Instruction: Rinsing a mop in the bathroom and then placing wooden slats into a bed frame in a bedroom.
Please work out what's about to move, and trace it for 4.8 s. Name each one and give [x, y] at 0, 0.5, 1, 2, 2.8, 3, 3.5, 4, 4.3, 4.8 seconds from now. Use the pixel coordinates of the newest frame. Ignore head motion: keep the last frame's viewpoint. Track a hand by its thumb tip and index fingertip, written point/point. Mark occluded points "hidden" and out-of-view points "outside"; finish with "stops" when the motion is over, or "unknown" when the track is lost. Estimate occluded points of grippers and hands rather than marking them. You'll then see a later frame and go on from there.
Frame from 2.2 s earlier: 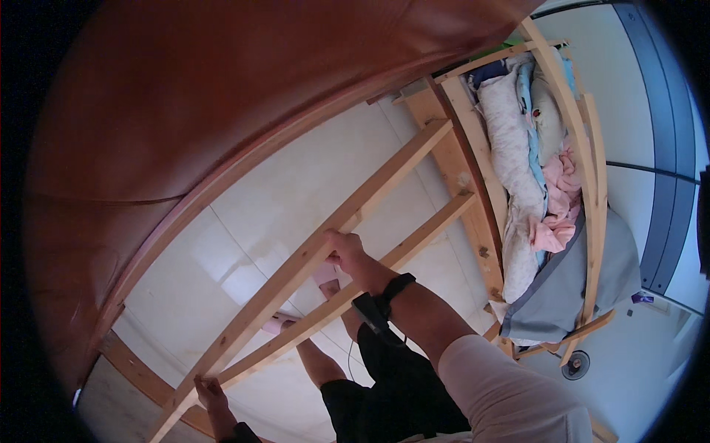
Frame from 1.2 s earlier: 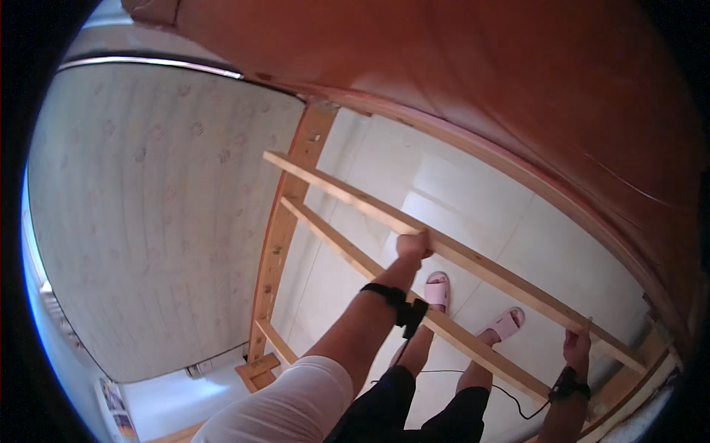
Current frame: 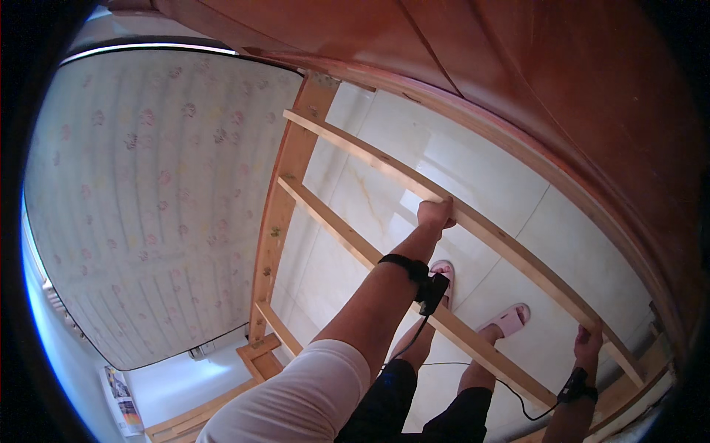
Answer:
long wooden slat: [479, 225] [483, 222] [484, 222] [485, 221] [419, 174] [411, 163] [413, 163] [406, 160] [435, 189] [418, 172]
long wooden slat: [438, 313] [438, 313] [438, 313] [438, 313] [433, 286] [435, 288] [421, 303] [409, 293] [403, 315] [408, 304]
left hand: [453, 197]/[450, 208] [455, 194]/[452, 204] [454, 194]/[452, 204] [460, 236]/[462, 201] [370, 241]/[356, 249] [368, 247]/[363, 254] [365, 250]/[360, 257] [365, 250]/[360, 257] [356, 253]/[353, 263] [356, 248]/[357, 251]
right hand: [597, 322]/[595, 320] [603, 317]/[594, 319] [601, 317]/[595, 317] [566, 328]/[590, 302] [522, 270]/[531, 235] [507, 243]/[515, 221] [507, 235]/[515, 228] [508, 238]/[515, 231] [492, 238]/[501, 233] [469, 295]/[482, 263]

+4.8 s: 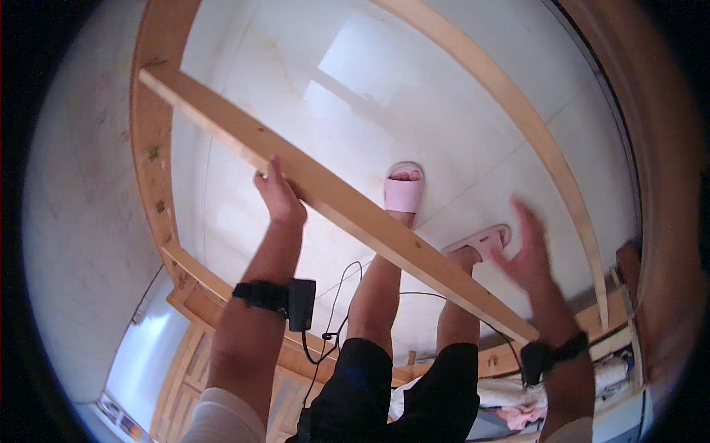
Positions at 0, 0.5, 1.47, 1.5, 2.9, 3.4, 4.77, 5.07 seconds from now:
long wooden slat: [519, 111] [519, 111] [519, 111] [519, 111] [478, 29] outside [563, 135] [563, 135]
long wooden slat: [338, 202] [358, 170] [466, 87] [468, 83] [341, 175] [323, 145] [425, 241] [475, 241]
left hand: [274, 159]/[274, 161] [388, 222]/[391, 207] [409, 241]/[407, 202] [411, 245]/[408, 201] [357, 195]/[330, 192] [362, 192]/[334, 192] [323, 182]/[302, 176] [312, 299]/[310, 275]
right hand: [491, 249]/[516, 202] [458, 293]/[466, 264] [474, 297]/[481, 274] [472, 297]/[480, 274] [585, 188]/[597, 171] [583, 193]/[605, 166] [455, 323]/[465, 294] [467, 413]/[475, 406]

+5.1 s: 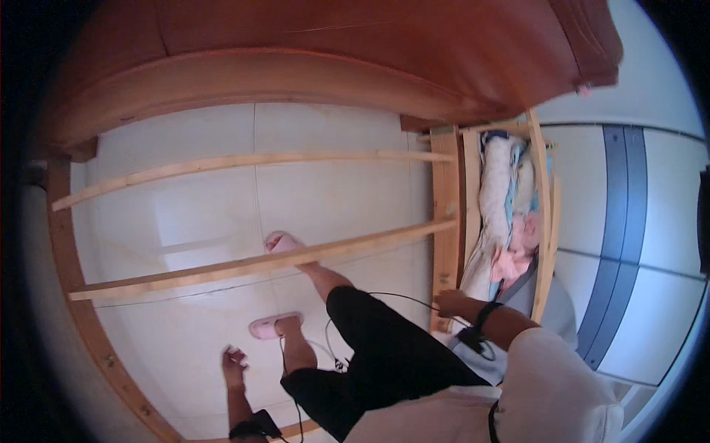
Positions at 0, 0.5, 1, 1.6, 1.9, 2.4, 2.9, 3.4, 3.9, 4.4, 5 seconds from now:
wooden slat with a large knot: [546, 210] [546, 210] [546, 210] [546, 210] [546, 210] [546, 210] [546, 210] [546, 210] [539, 278] [560, 267] [601, 271]
left hand: [236, 356]/[227, 348] outside outside [357, 438]/[341, 429] [350, 422]/[334, 413] [369, 423]/[352, 417] [434, 406]/[423, 397] [478, 348]/[467, 337] [442, 397]/[428, 393] [418, 411]/[402, 409] [420, 366]/[404, 360]
right hand: [436, 317]/[435, 308] [424, 403]/[418, 399] [443, 352]/[440, 343] [459, 363]/[456, 358] [464, 384]/[464, 378] [515, 339]/[518, 332] [517, 316]/[518, 308] [509, 346]/[511, 340] [532, 289]/[542, 280] [538, 293]/[551, 279] [564, 302]/[581, 292]

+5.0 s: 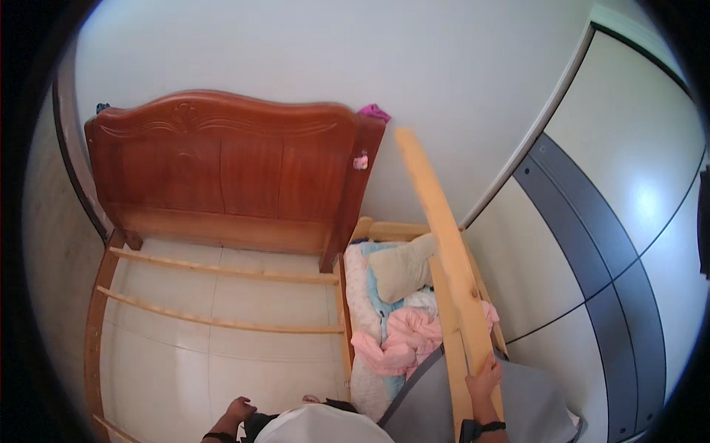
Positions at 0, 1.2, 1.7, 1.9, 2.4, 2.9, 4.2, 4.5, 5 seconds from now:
wooden slat with a large knot: [468, 305] [470, 318] [298, 297] [248, 322] [186, 334] [176, 347] [168, 371] stops
left hand: [256, 409]/[249, 402] [243, 390]/[239, 383] [239, 337]/[248, 317] [177, 346]/[186, 333] [138, 358]/[140, 345] [148, 347]/[151, 347] [163, 360]/[164, 357] stops
right hand: [473, 378]/[494, 354] [480, 372]/[501, 341] [349, 416]/[336, 378] [290, 422]/[280, 398] [223, 404]/[220, 389] [226, 378]/[221, 373] [202, 382]/[195, 366] stops

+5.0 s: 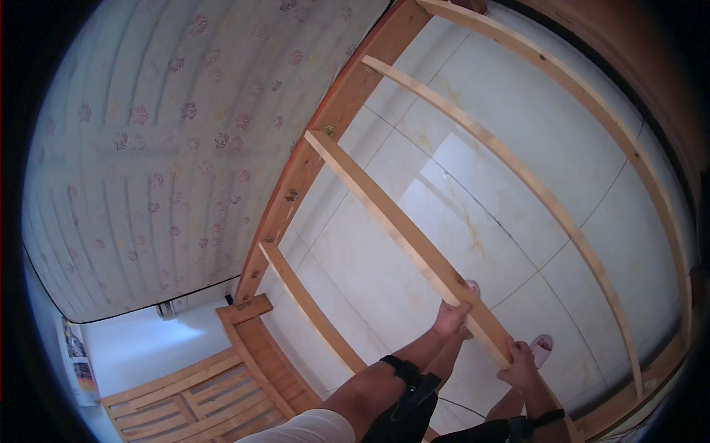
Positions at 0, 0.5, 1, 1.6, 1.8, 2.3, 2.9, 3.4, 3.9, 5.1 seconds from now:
wooden slat with a large knot: [447, 281] [469, 304] [522, 376] [525, 380] [519, 375] [523, 375] [526, 369] [523, 359] stops
left hand: [472, 306]/[472, 290] [439, 290]/[443, 287] [435, 267]/[440, 264] [420, 250]/[423, 249] [412, 246]/[415, 246] [418, 247]/[421, 248] [429, 258]/[421, 252] [458, 316]/[466, 282] [367, 415]/[378, 402] [383, 412]/[400, 392]
right hand: [502, 374]/[511, 336] [488, 355]/[493, 329] [550, 433]/[553, 438] [558, 420]/[557, 421] [556, 418]/[553, 419] [558, 416]/[555, 417] [554, 407]/[548, 409] [547, 392]/[536, 394] outside outside

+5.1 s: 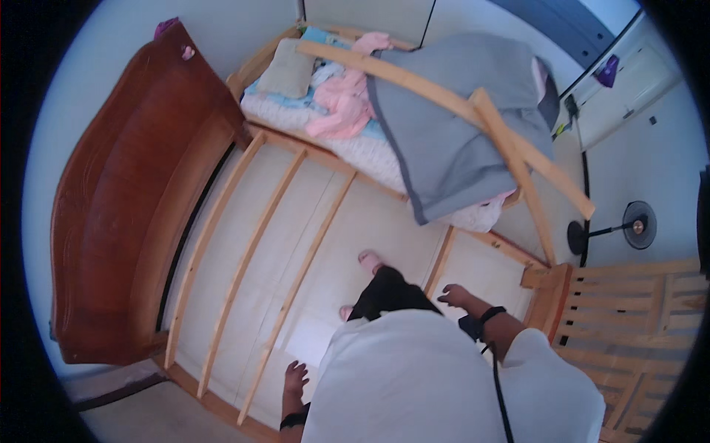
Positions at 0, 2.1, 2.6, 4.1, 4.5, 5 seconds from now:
long wooden slat: [457, 105] [452, 97] [486, 61] [293, 347] [262, 383] [252, 402]
left hand: [305, 369]/[298, 362] [370, 328]/[354, 328] [373, 268]/[357, 267] [300, 371]/[271, 351] [279, 425]/[242, 400] outside/[238, 428]
right hand: [436, 300]/[443, 295] [520, 163]/[522, 151] [547, 111]/[553, 106] [448, 199]/[430, 191] [409, 259]/[388, 250] [392, 296]/[371, 284]

